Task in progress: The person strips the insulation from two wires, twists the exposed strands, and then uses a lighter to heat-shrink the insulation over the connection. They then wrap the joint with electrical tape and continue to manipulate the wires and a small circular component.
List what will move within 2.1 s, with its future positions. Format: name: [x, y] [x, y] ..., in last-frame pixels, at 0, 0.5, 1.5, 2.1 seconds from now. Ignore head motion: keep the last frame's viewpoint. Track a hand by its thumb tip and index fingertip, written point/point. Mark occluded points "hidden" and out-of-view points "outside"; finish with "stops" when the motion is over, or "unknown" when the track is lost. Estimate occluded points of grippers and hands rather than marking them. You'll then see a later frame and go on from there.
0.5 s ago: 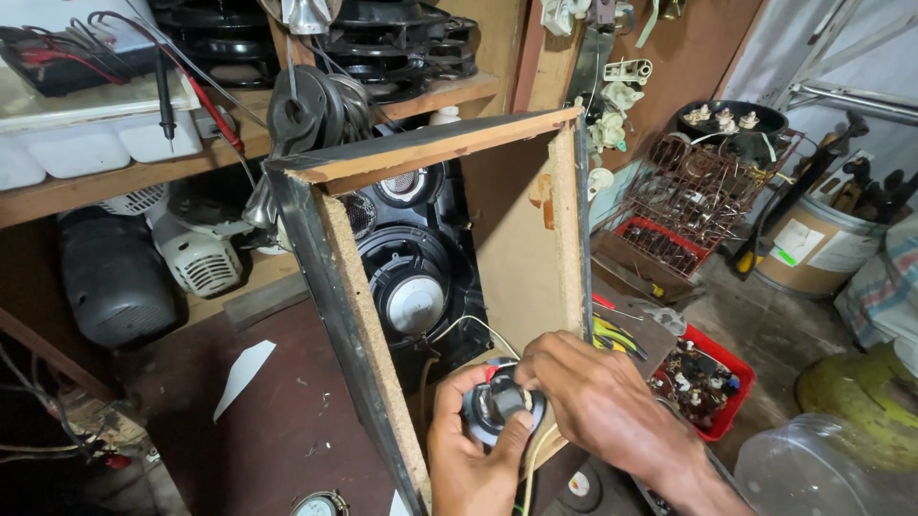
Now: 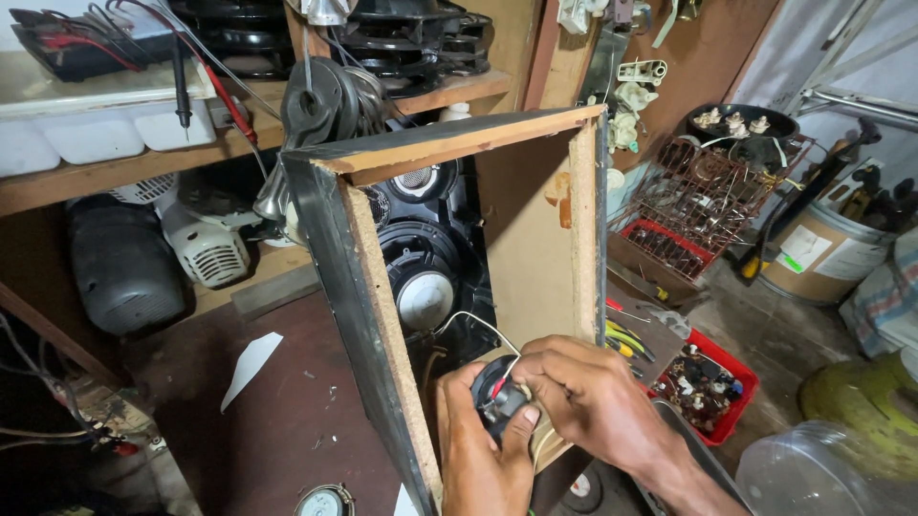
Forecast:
small round speaker driver: [501, 398] [503, 399] [519, 422] [514, 423]
left hand: [529, 410]/[490, 369] [534, 411]/[493, 379] [541, 413]/[530, 382] [539, 409]/[525, 384]
right hand: [520, 382]/[513, 378] [518, 375]/[519, 374] [538, 378]/[543, 345] [539, 397]/[557, 391]

